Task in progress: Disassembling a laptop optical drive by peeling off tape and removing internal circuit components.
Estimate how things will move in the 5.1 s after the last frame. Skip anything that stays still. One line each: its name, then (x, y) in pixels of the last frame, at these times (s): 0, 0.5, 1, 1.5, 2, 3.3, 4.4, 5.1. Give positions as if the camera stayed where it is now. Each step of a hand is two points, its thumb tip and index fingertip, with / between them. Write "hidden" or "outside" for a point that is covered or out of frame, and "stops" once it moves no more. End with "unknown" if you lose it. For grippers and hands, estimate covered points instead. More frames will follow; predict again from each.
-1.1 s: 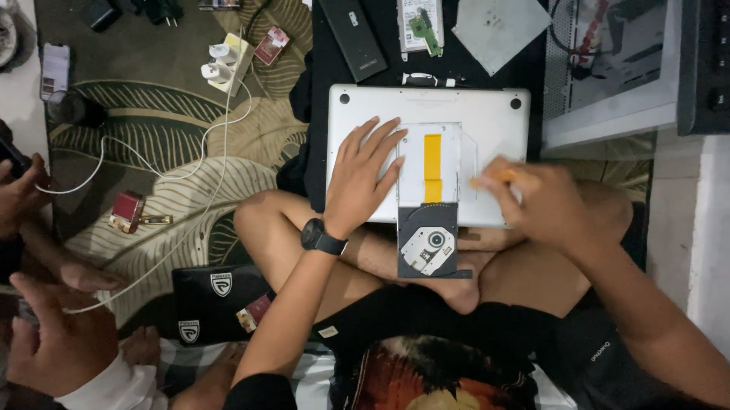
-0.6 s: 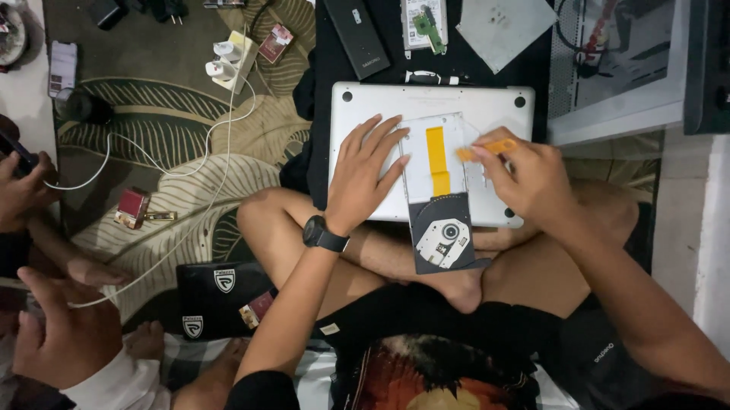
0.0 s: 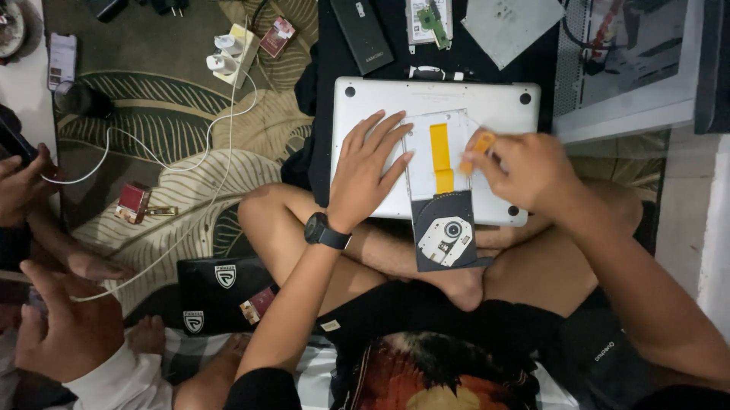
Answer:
optical drive with extended tray: (441, 190) (441, 195) (438, 194) (438, 194) (440, 193) (472, 200) (440, 219) (427, 189)
small orange brush: (478, 150) (432, 170) (436, 151) (438, 141) (520, 133) (565, 257) (529, 275) (495, 254)
left hand: (410, 153)/(412, 125) (405, 151)/(411, 125) (406, 151)/(412, 125) (404, 151)/(401, 108) (405, 153)/(398, 110) (426, 193)/(418, 146) (423, 226)/(437, 218) (418, 157)/(391, 119)
right hand: (478, 158)/(480, 159) (428, 169)/(426, 168) (428, 163)/(423, 165) (430, 151)/(425, 154) (508, 130)/(487, 145) (541, 250)/(541, 265) (499, 279)/(497, 264) (467, 265)/(464, 240)

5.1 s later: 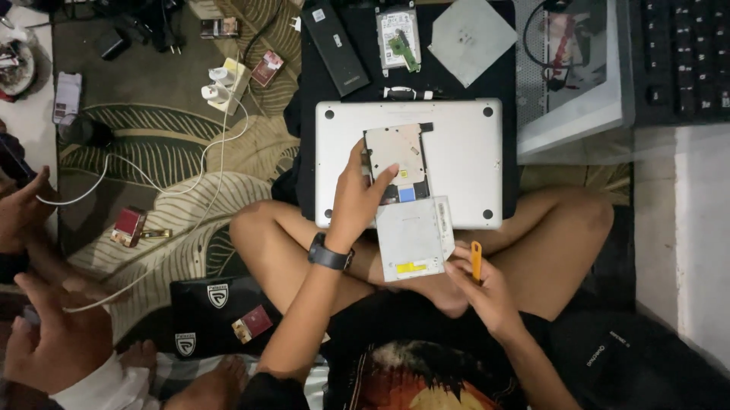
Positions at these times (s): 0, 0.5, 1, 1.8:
small orange brush: (476, 262) (474, 255) (482, 185) (455, 39)
left hand: (394, 172)/(368, 138) (397, 162)/(369, 131) (389, 153)/(367, 118) (398, 155)/(366, 120)
right hand: (450, 274)/(446, 250) (450, 265)/(449, 241) (487, 193)/(493, 190) (413, 88)/(413, 74)

